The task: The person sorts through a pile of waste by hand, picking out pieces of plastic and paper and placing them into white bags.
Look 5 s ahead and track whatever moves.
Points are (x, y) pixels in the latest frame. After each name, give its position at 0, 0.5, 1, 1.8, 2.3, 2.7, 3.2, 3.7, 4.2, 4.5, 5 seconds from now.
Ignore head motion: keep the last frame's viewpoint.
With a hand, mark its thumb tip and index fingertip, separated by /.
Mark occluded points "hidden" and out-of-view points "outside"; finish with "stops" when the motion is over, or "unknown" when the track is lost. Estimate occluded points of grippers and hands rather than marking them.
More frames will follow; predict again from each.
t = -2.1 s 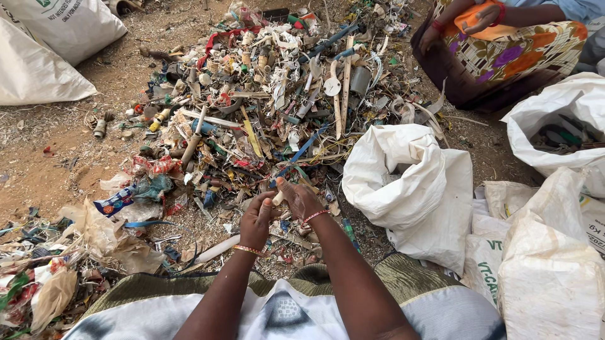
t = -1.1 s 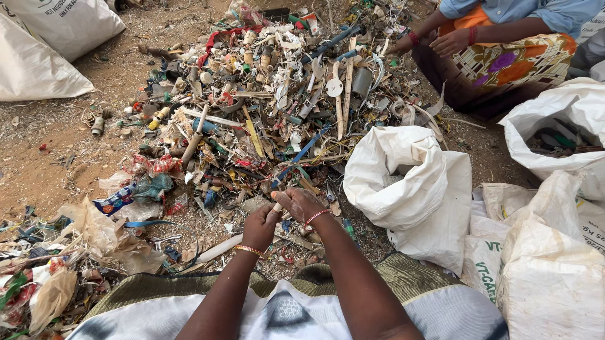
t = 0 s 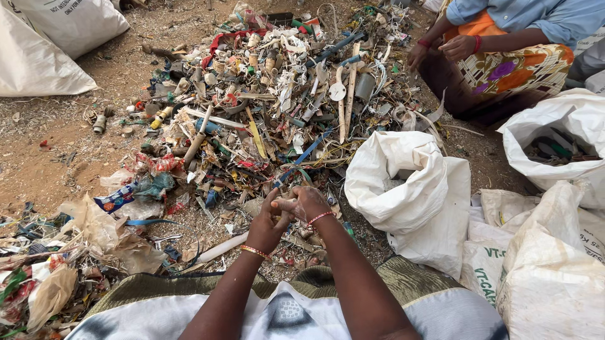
small cream pipe fitting: (278, 210) (281, 202) (283, 222) (280, 219) (282, 213) (284, 209) (264, 200) (260, 206) (267, 215) (266, 218) (259, 220)
grey plastic strip: (299, 242) (299, 242) (299, 242) (299, 242) (299, 242) (299, 242) (299, 242) (303, 217) (308, 193) (278, 210) (277, 213)
left hand: (290, 215)/(273, 189) (285, 208)/(282, 194) (292, 221)/(291, 212) (270, 206)/(288, 223) (272, 203)/(288, 218) (282, 211)/(283, 203) (265, 206)/(263, 196) (261, 209)/(258, 202) (273, 213)/(273, 211) (280, 210)/(276, 206) (275, 209)/(271, 207)
right hand: (273, 206)/(292, 202) (281, 191)/(286, 201) (276, 207)/(288, 210) (269, 200)/(280, 214) (274, 198)/(281, 210) (294, 189)/(291, 205) (324, 235)/(325, 235) (308, 236)/(310, 233) (314, 202)/(317, 202) (294, 222)/(294, 222) (295, 202)/(296, 201)

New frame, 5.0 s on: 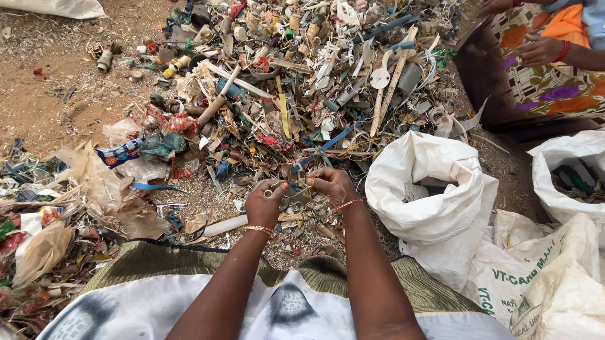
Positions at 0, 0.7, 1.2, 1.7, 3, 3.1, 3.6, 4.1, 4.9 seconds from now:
grey plastic strip: (295, 194) (292, 186) (293, 191) (293, 195) (294, 195) (295, 197) (289, 206) (292, 208) (291, 211)
beige plastic shard: hidden (329, 211) (329, 211) (329, 211) (329, 211) (332, 205) (349, 179) (348, 167) (320, 157)
left hand: (287, 185)/(282, 182) (277, 175)/(279, 174) (275, 178)/(276, 178) (275, 180)/(276, 180) (281, 182)/(282, 182) (283, 182)/(284, 183) (271, 179)/(271, 187) (287, 180)/(284, 181) (293, 186)/(288, 185)
right hand: (309, 182)/(309, 180) (352, 189)/(345, 191) (335, 195)/(329, 194) (328, 185)/(328, 182) (337, 222)/(338, 219) (332, 215)/(332, 216) (338, 176)/(345, 170) (337, 168)/(338, 159) (323, 171)/(319, 157)

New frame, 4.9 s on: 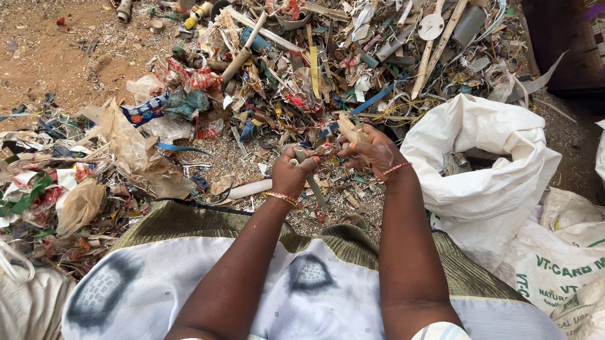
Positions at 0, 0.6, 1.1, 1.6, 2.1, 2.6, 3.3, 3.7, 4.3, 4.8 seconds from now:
small cream pipe fitting: (294, 162) (307, 169) (302, 163) (291, 153) (302, 154) hidden hidden hidden hidden hidden
grey plastic strip: (313, 185) (323, 188) (321, 179) (302, 185) (300, 178) (453, 124) hidden hidden hidden hidden
beige plastic shard: (351, 130) (321, 128) (314, 131) (298, 136) (318, 139) (484, 116) hidden hidden hidden hidden
open white woven sack with rolled rim: (478, 173) (478, 173) (478, 173) (478, 173) (478, 173) (478, 173) (478, 173) (477, 174) (573, 222) (522, 187)
left hand: (317, 159)/(311, 157) (307, 154)/(306, 147) (299, 147)/(296, 140) (276, 138)/(283, 135) (289, 145)/(285, 135) (291, 150)/(285, 140) (158, 105)/(150, 99) (45, 198)/(40, 182) (146, 108)/(139, 96) (300, 149)/(294, 139)
right hand: (350, 144)/(347, 128) (328, 143)/(327, 136) (314, 144)/(316, 143) (286, 163)/(294, 150) (296, 166)/(302, 154) (440, 145)/(465, 124) (372, 172)/(377, 157) (444, 171)/(445, 159) outside (520, 171)/(521, 157)

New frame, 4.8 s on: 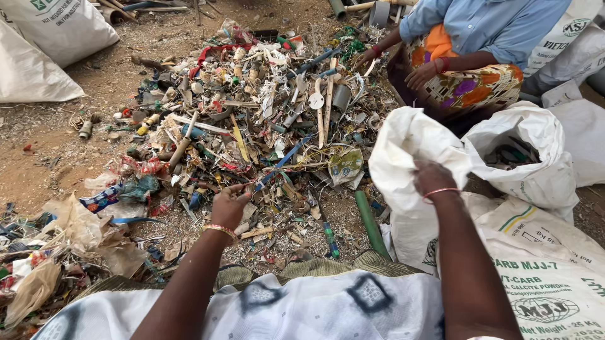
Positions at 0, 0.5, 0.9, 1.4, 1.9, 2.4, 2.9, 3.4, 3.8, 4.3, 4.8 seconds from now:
open white woven sack with rolled rim: (421, 184) (398, 187) (401, 191) (408, 195) (412, 185) (398, 170) stops
left hand: (248, 196)/(243, 191) (257, 229)/(255, 226) (274, 229)/(267, 221) (278, 231)/(271, 225) (280, 233)/(274, 226) (280, 234)/(271, 228) (274, 233)/(268, 226) (259, 223)/(252, 216) (260, 223)/(253, 214) (262, 225)/(256, 217) (266, 229)/(261, 219)
right hand: (419, 174)/(416, 164) (378, 184)/(386, 181) (364, 198)/(391, 213) (366, 188)/(385, 190) (382, 173)/(390, 164) (318, 206)/(319, 201) (322, 212)/(327, 194) (302, 228)/(299, 224) (309, 202)/(313, 190) (304, 215)/(296, 198) (285, 207)/(288, 199)

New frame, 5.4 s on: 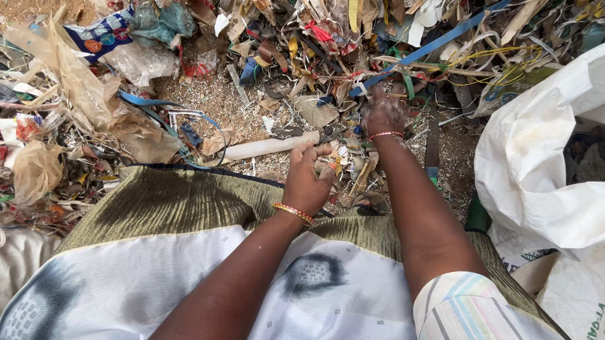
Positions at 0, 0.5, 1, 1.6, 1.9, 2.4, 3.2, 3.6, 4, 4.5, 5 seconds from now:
small white plastic piece: hidden hidden hidden hidden (338, 142) (351, 143) (354, 137) (357, 133) (325, 151) (308, 148) (322, 159)
flat brown strip: (365, 173) (365, 173) (365, 173) (365, 173) (365, 173) (365, 173) (365, 173) (365, 173) (365, 173) (355, 167) (342, 150)
handful of mixed plastic and paper scraps: hidden (373, 96) (417, 117) (376, 130) (373, 124) (377, 113) stops
left hand: (331, 169)/(327, 152) (332, 164)/(327, 148) (336, 157)/(331, 146) (338, 169)/(340, 145) (323, 163)/(329, 139) (322, 157)/(326, 137) (324, 157)/(326, 140) (326, 157)/(326, 142) (338, 152)/(328, 140) (331, 149)/(311, 148) (342, 166)/(332, 136)
right hand: (368, 112)/(376, 80) (367, 129)/(372, 114) (421, 134)/(437, 102) (383, 149)/(383, 126) (375, 140)/(375, 121) (369, 135)/(365, 136) (339, 164)/(334, 152) (373, 152)/(364, 128) (345, 152)/(333, 137) (348, 161)/(372, 157) (353, 146)/(344, 144)

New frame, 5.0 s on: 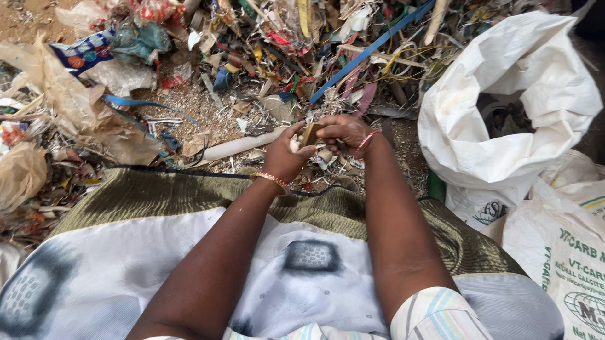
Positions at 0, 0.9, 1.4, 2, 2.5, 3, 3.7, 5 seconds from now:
small white plastic piece: (295, 144) (281, 137) (275, 132) (280, 137) (284, 141) (287, 139) (281, 135) (287, 135)
flat brown strip: (311, 134) (298, 132) (300, 141) (294, 137) (295, 137) (298, 132) (289, 125) (294, 123)
left hand: (314, 149)/(302, 125) (302, 138)/(292, 130) (295, 124)/(291, 127) (294, 128)/(292, 130) (308, 137)/(301, 134) (312, 140)/(303, 127) (299, 132)/(297, 126) (303, 135)/(296, 122)
right hand: (322, 132)/(314, 133) (323, 142)/(331, 138) (335, 113)/(335, 105) (304, 144)/(303, 132) (298, 139)/(301, 137) (307, 125)/(297, 141) (305, 126)/(301, 135) (309, 121)/(305, 132)

